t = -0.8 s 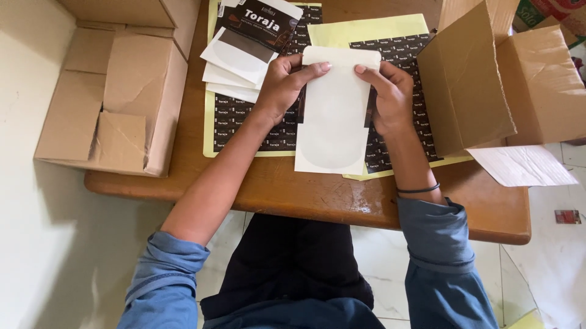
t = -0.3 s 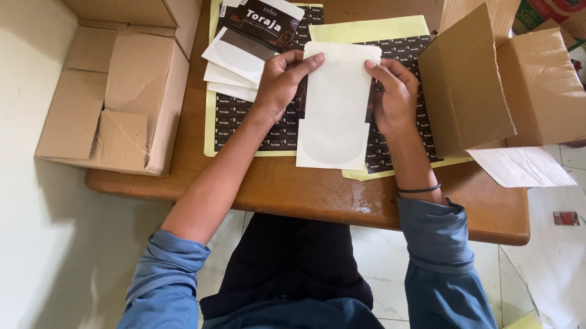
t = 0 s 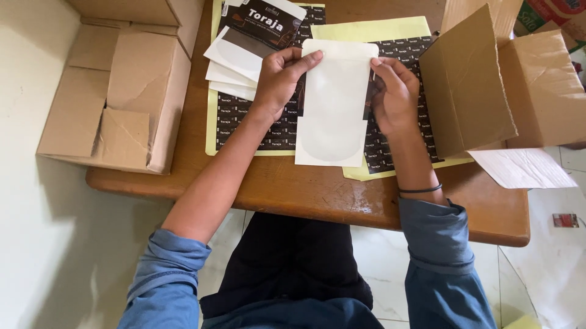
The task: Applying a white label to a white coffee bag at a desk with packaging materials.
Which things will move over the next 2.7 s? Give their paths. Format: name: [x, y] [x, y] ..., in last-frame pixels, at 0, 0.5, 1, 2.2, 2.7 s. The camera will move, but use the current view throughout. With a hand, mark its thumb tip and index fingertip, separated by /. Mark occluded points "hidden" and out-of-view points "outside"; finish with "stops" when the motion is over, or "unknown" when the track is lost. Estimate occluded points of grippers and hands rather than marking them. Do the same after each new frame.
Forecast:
white flat coffee pouch with dark sides: [335, 101] [333, 104] [332, 108] [333, 120] [331, 120]
left hand: [320, 55]/[314, 62] [312, 44]/[287, 78] [322, 50]/[290, 82] [343, 77]/[314, 88] [340, 80]/[331, 80]
right hand: [372, 62]/[374, 67] [380, 53]/[384, 90] [376, 56]/[382, 92] [348, 78]/[354, 82] [347, 79]/[349, 77]

